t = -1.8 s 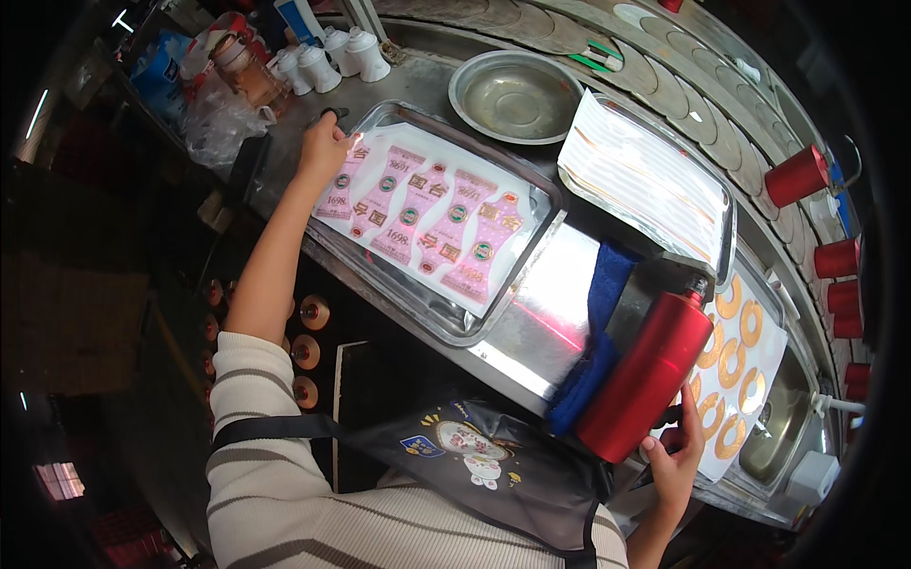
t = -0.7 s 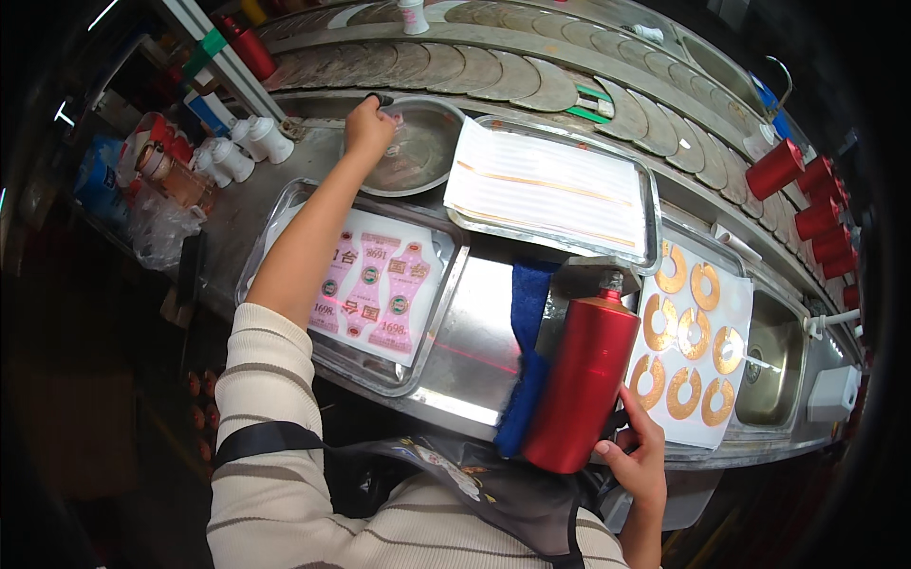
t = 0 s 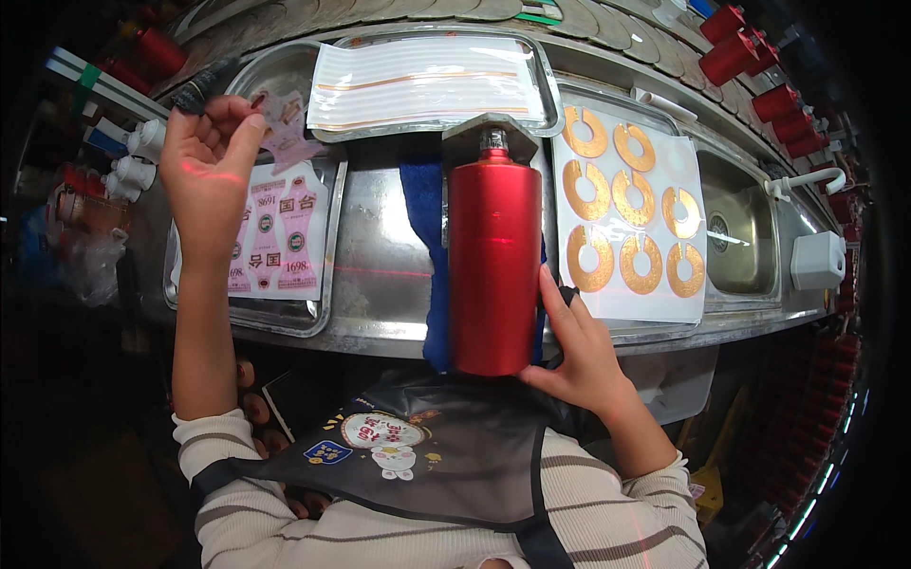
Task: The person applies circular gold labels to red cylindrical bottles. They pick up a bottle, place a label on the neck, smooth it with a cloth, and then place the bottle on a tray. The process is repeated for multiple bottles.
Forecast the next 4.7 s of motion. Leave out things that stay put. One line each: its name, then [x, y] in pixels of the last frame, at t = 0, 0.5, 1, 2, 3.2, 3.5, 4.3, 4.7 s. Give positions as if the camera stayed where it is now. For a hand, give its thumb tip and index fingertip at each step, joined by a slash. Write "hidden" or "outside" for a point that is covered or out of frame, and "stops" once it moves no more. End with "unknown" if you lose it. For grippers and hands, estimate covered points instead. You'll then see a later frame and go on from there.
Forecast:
red cylindrical bottle: [495, 260] [498, 299] [489, 276] [477, 260] [469, 244] [481, 252] [496, 245] [501, 246]
pink decal label with gold lettering: [289, 131] [502, 302] [492, 257] [499, 263] stops
left hand: [254, 117]/[238, 100] [474, 241]/[473, 137] [456, 180]/[442, 135] [500, 337]/[489, 234] [503, 359]/[471, 230] [497, 356]/[442, 238] [498, 352]/[486, 239] [495, 358]/[485, 244]
right hand: [525, 365]/[539, 267] [559, 342]/[554, 269] [497, 355]/[501, 287] [509, 317]/[512, 225] [497, 300]/[513, 187] [514, 301]/[556, 194] [509, 277]/[528, 174] [503, 305]/[513, 209]

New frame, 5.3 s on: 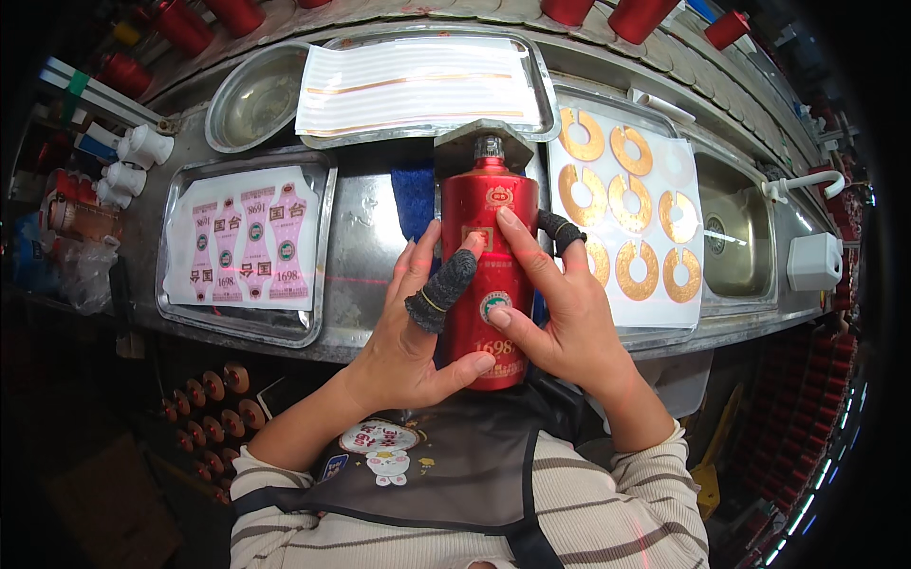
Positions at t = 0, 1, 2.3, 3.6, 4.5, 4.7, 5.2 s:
dark blue squeegee card: hidden [548, 363] hidden hidden [562, 362] [559, 363] [620, 273]
left hand: [489, 361]/[479, 253] [482, 341]/[456, 236] [477, 360]/[455, 235] [489, 355]/[468, 236] unknown
right hand: [493, 315]/[502, 218] [506, 306]/[515, 210] [516, 363]/[531, 236] [507, 338]/[517, 225] [508, 331]/[519, 203] [503, 331]/[514, 202] [627, 214]/[597, 199]

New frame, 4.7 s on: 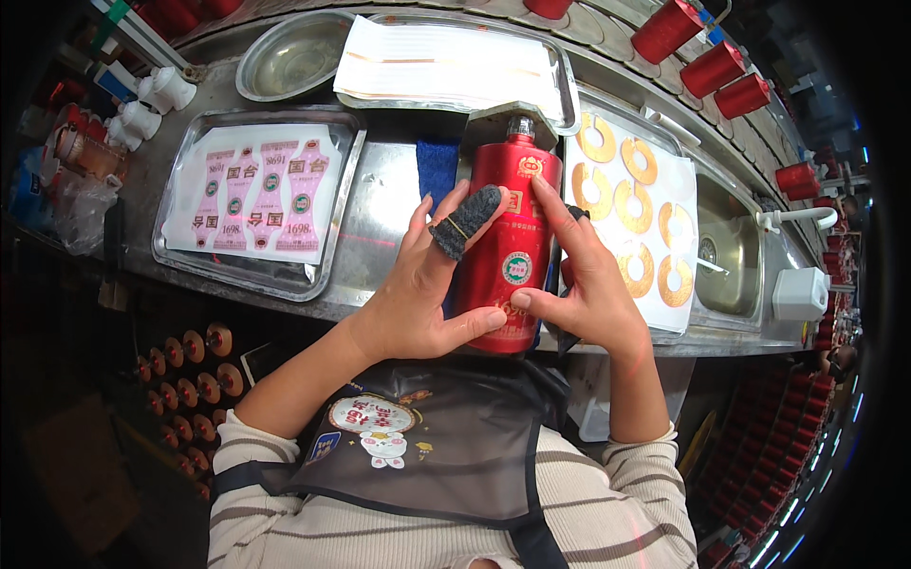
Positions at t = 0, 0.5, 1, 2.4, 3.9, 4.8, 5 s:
pink decal label with gold lettering: [520, 239] [522, 240] [524, 249] [508, 232] [515, 238] [543, 239] [540, 222]
dark blue squeegee card: [567, 337] [621, 267] [561, 194] [544, 341] [571, 221] [584, 199] [491, 287]
left hand: [502, 325]/[497, 206] [502, 333]/[462, 200] [500, 349]/[459, 214] [479, 325]/[444, 235] [467, 231]/[446, 236] [515, 333]/[478, 234] [507, 329]/[469, 233]
right hand: [514, 301]/[537, 181] [634, 211]/[606, 197] [555, 200]/[555, 168] [528, 343]/[551, 324] [569, 201]/[582, 202] [553, 204]/[560, 184] [509, 268]/[501, 245]

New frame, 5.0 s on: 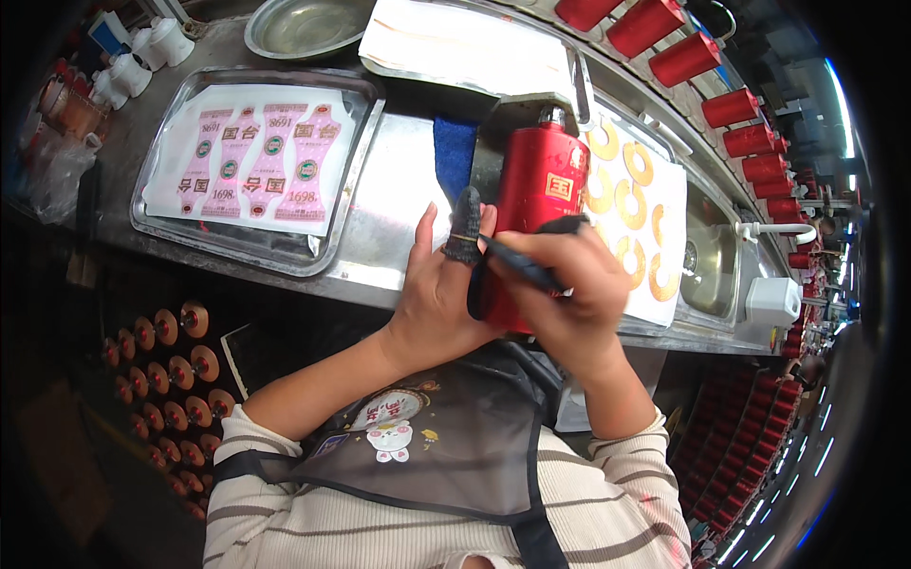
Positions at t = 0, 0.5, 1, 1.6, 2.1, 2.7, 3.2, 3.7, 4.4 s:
red cylindrical bottle: [535, 220] [529, 219] [522, 216] [510, 215] [507, 224] [525, 224] [525, 224] [527, 224] [534, 225]
pink decal label with gold lettering: [564, 206] [556, 219] [546, 213] [531, 213] [520, 226] [536, 251] [536, 251] [547, 224] [556, 226]
dark blue squeegee card: [522, 266] [494, 353] [543, 370] [563, 300] [600, 213] [605, 220] [561, 256] [585, 296] [591, 276]
left hand: [520, 311]/[497, 211] [507, 307]/[489, 204] [484, 353]/[501, 308] [503, 313]/[508, 229] [506, 326]/[511, 238] [581, 239]/[541, 185] [485, 356]/[487, 311] [500, 305]/[487, 240] [369, 33]/[346, 25]
right hand: [537, 248]/[538, 224] [502, 361]/[496, 334] [538, 362]/[552, 347] [564, 280]/[572, 277] [596, 191]/[603, 192] [613, 207]/[617, 194] [560, 288]/[566, 275] [574, 293]/[586, 279] [604, 263]/[604, 249]

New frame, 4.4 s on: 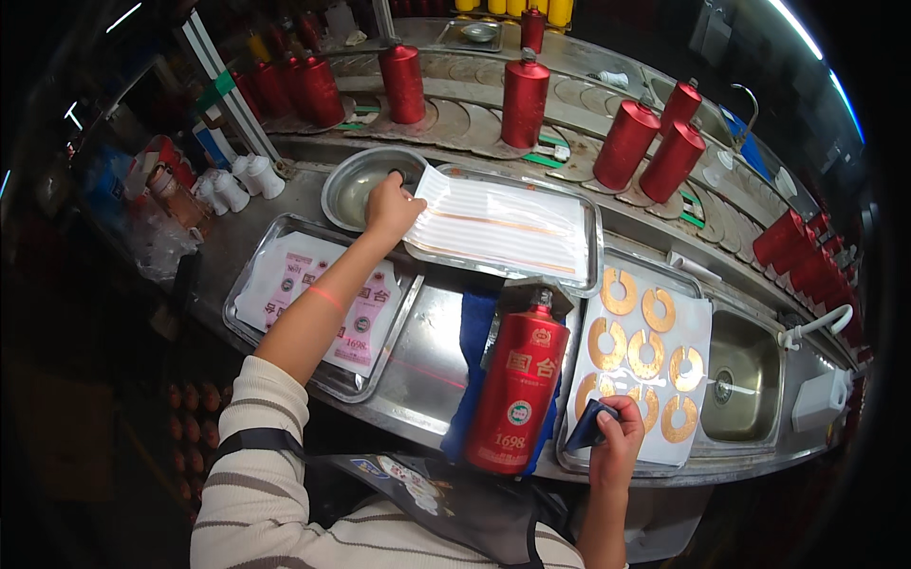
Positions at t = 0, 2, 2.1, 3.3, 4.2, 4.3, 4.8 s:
dark blue squeegee card: [589, 425] [546, 502] [546, 502] [538, 503] [551, 498] [552, 495] [534, 503]
left hand: [424, 205]/[406, 196] [468, 437]/[461, 413] [467, 437]/[460, 413] [468, 436]/[461, 415] [448, 423]/[448, 389] [460, 431]/[459, 383] [490, 447]/[479, 386]
right hand: [602, 414]/[604, 401] [533, 454]/[538, 461] [531, 454]/[537, 461] [527, 453]/[535, 457] [546, 451]/[541, 449] [550, 448]/[540, 446] [527, 448]/[537, 445]

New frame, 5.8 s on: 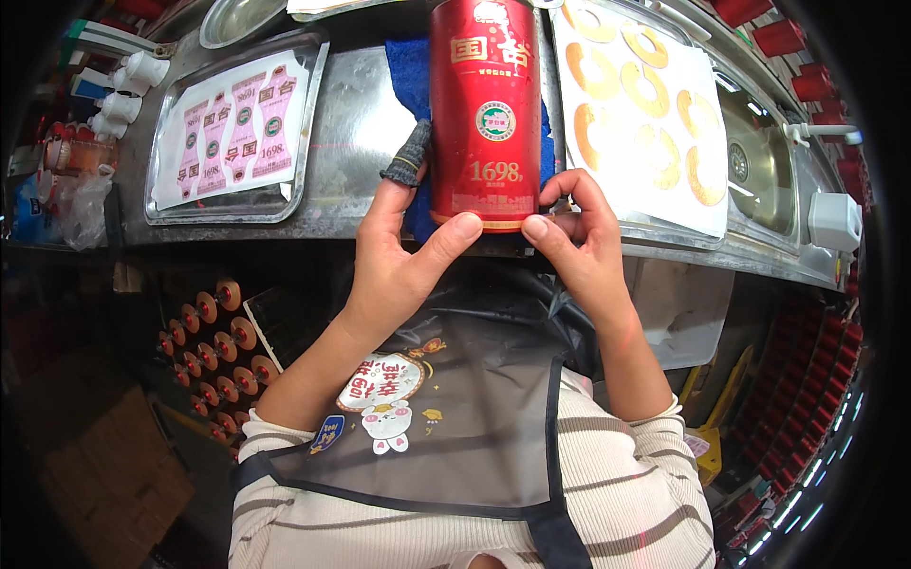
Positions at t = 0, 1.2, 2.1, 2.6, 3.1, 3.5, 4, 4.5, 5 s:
red cylindrical bottle: [485, 111] [497, 112] [498, 110] [496, 103] [496, 103] [496, 103] [488, 105] [498, 98] [486, 109]
pink decal label with gold lettering: [494, 94] [510, 93] [511, 94] [505, 97] [505, 97] [505, 97] [496, 102] [502, 72] [452, 103]
thin gold strip decal: [500, 225] [520, 225] [525, 225] [523, 209] [525, 195] [522, 194] [515, 202] [507, 212] [498, 224]
left hand: [477, 218]/[436, 139] [462, 206]/[449, 145] [461, 204]/[467, 161] [505, 288]/[482, 234] [479, 253]/[458, 263] [470, 249]/[450, 233] [497, 264]/[483, 225] [543, 220]/[537, 181] [453, 268]/[434, 231]
right hand: [520, 221]/[544, 206] [549, 206]/[559, 190] [557, 210]/[567, 194] [564, 206]/[573, 188] [555, 190]/[566, 187] [552, 187]/[565, 185] [540, 196]/[555, 190] [557, 210]/[557, 187] [547, 237]/[566, 236]

